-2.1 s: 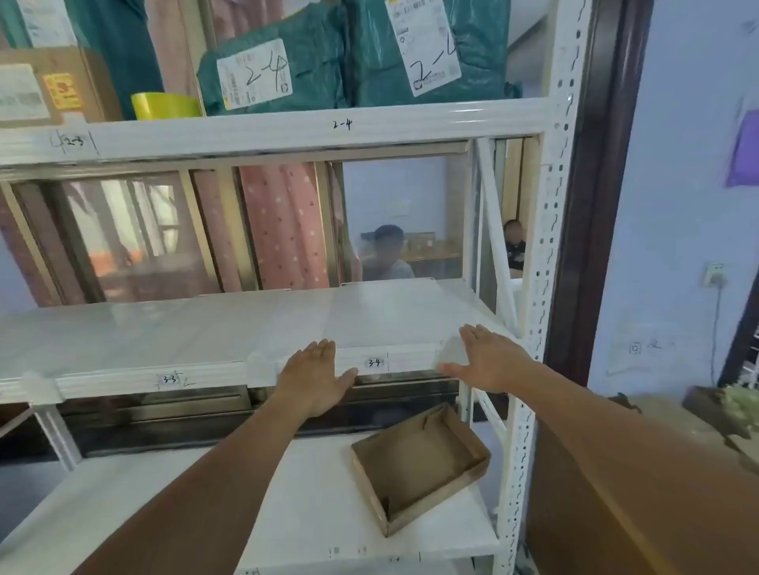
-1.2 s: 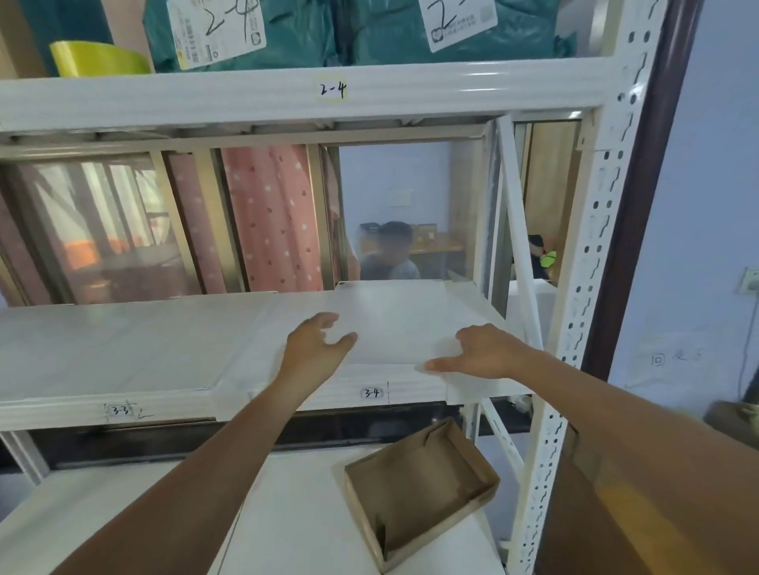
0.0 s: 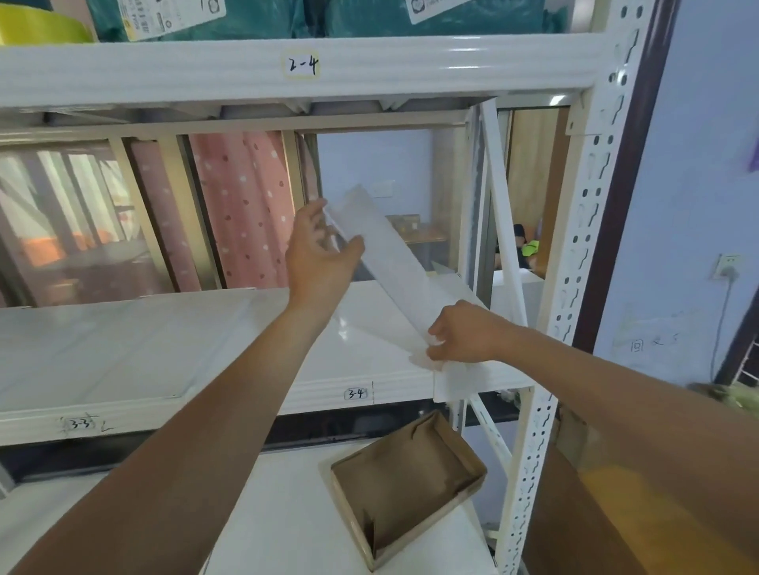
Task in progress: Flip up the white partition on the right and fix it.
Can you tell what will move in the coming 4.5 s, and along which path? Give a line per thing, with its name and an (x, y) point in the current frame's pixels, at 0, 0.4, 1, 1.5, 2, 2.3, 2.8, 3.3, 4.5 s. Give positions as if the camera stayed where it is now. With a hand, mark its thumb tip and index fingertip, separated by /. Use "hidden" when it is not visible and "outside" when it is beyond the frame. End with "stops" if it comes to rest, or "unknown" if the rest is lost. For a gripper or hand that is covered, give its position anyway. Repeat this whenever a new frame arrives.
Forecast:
translucent white partition panel: (387, 261) (433, 248) (443, 247) (443, 245) (454, 244) (453, 246) (453, 244) (447, 249) (443, 246)
left hand: (361, 240)/(324, 202) (444, 219)/(406, 156) (453, 219)/(423, 149) (452, 227)/(426, 151) (468, 234)/(448, 156) (467, 236)/(451, 162) (462, 239)/(449, 167) (462, 244)/(452, 176) (476, 267)/(457, 202)
right hand: (424, 352)/(433, 330) (458, 338)/(487, 342) (450, 345)/(455, 343) (453, 348)/(463, 352) (453, 353)/(467, 356) (452, 353)/(467, 356) (452, 355)/(467, 356) (452, 355)/(469, 359) (456, 357)/(466, 363)

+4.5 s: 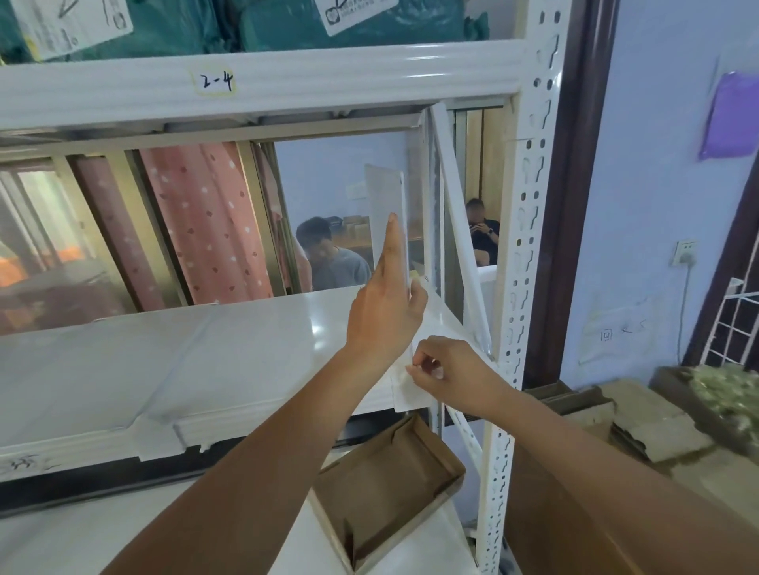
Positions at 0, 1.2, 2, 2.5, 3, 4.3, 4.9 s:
translucent white partition panel: (393, 255) (390, 252) (376, 256) (370, 258) (363, 259) (345, 262) (338, 264)
left hand: (422, 276)/(395, 213) (400, 401)/(393, 370) (385, 408)/(382, 371) (373, 415)/(376, 372) (364, 415)/(369, 374) (342, 423)/(349, 378) (336, 424)/(343, 379)
right hand: (411, 367)/(421, 372) (426, 393)/(422, 369) (410, 402)/(407, 371) (401, 401)/(401, 372) (397, 405)/(396, 373) (377, 415)/(377, 376) (370, 419)/(371, 378)

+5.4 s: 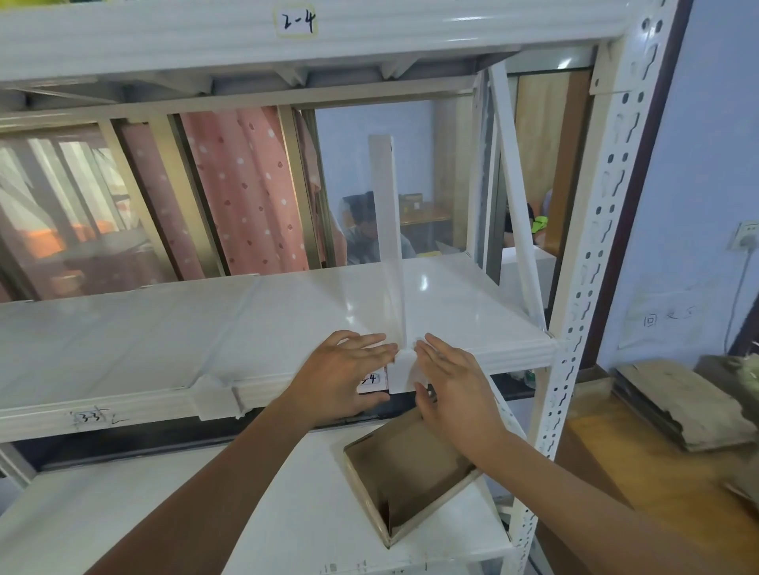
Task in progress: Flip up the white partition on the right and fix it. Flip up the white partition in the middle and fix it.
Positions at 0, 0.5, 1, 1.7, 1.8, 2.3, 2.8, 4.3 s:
translucent white partition panel: (145, 333) (145, 333) (145, 333) (145, 333) (145, 333) (145, 333) (145, 333) (118, 304)
left hand: (387, 393)/(394, 352) (386, 395)/(392, 354) (387, 395)/(391, 349) (379, 405)/(367, 346) (365, 411)/(349, 349) (260, 448)/(238, 383) (118, 423)/(108, 367) (6, 336)/outside
right hand: (422, 390)/(422, 350) (419, 392)/(421, 351) (423, 393)/(418, 353) (409, 395)/(417, 342) (403, 399)/(417, 344) (313, 443)/(355, 368) (157, 434)/(230, 348) (127, 402)/(176, 347)

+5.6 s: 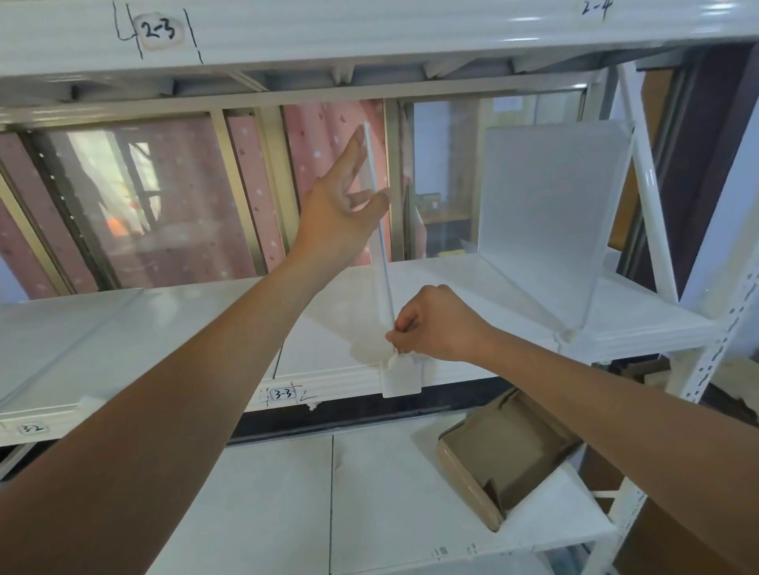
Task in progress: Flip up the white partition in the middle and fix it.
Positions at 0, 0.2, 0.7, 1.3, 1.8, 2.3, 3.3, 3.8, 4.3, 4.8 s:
left hand: (389, 190)/(357, 126) (389, 192)/(361, 128) (394, 200)/(366, 131) (376, 208)/(354, 149) (398, 214)/(383, 141) (394, 224)/(376, 155) (398, 231)/(378, 164) (397, 234)/(382, 166) (396, 234)/(376, 166) (403, 313)/(379, 276)
right hand: (392, 332)/(399, 348) (395, 332)/(401, 350) (398, 331)/(406, 349) (396, 334)/(426, 346) (402, 336)/(432, 346) (402, 342)/(428, 353) (402, 345)/(423, 364) (405, 346)/(426, 363) (404, 347)/(423, 363) (407, 365)/(409, 344)

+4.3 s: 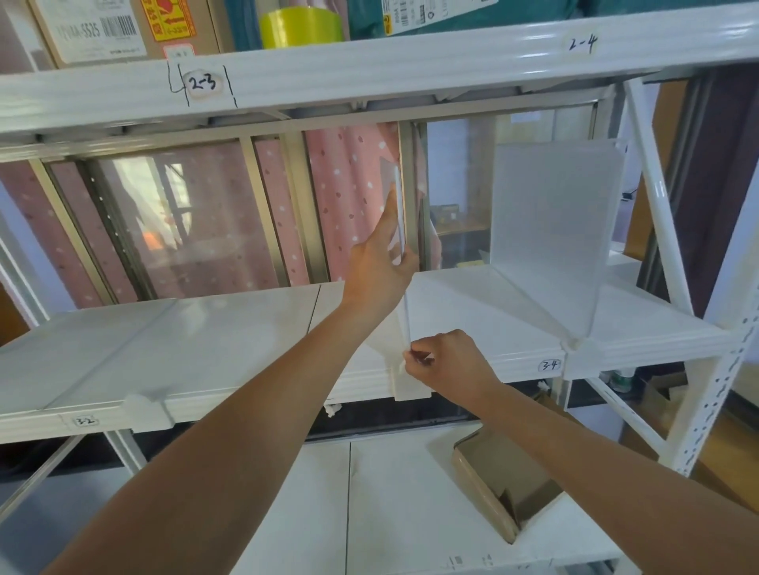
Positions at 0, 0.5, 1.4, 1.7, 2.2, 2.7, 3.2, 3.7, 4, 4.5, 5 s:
translucent white partition panel: (398, 253) (395, 253) (395, 251) (393, 251) (378, 254) (365, 257) (345, 261) (335, 262) (330, 263) (323, 263) (314, 264)
left hand: (405, 249)/(386, 188) (411, 321)/(390, 287) (398, 395)/(393, 363) (396, 395)/(392, 363) (376, 397)/(376, 365) (361, 406)/(362, 367) (339, 408)/(341, 370) (332, 410)/(332, 370) (326, 411)/(326, 371) (322, 410)/(320, 371) (311, 409)/(307, 372)
right hand: (414, 353)/(432, 369) (417, 370)/(419, 351) (426, 379)/(425, 358) (424, 378)/(422, 357) (408, 378)/(405, 360) (397, 387)/(395, 363) (376, 399)/(374, 369) (365, 401)/(366, 369) (361, 398)/(360, 369) (353, 400)/(353, 369) (343, 403)/(342, 371)

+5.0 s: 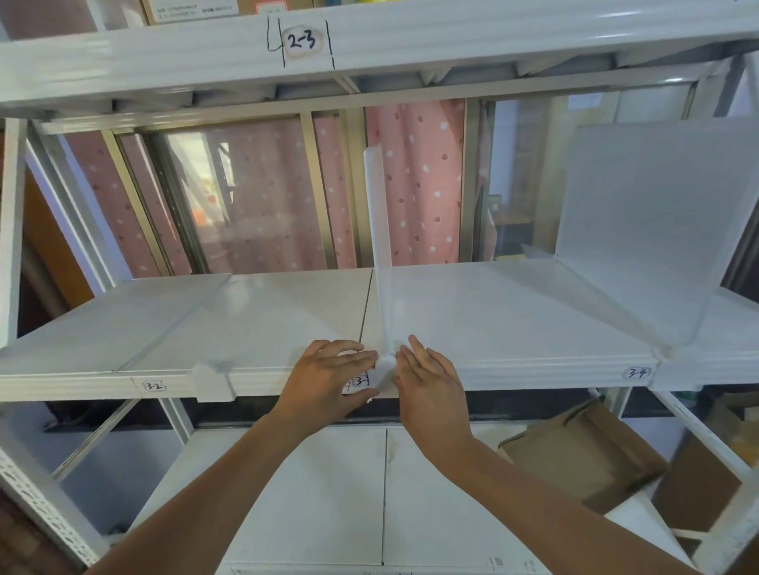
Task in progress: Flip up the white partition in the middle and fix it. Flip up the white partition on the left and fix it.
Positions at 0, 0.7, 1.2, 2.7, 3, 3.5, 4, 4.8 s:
left hand: (372, 395)/(370, 358) (369, 393)/(366, 359) (367, 400)/(366, 363) (137, 394)/(132, 351) (102, 381)/(92, 344) (4, 361)/outside outside outside
right hand: (404, 392)/(404, 359) (402, 398)/(403, 362) (392, 396)/(402, 353) (166, 395)/(231, 332) (140, 388)/(206, 325) (73, 382)/(151, 323) (61, 388)/(122, 360) (88, 380)/(128, 357)

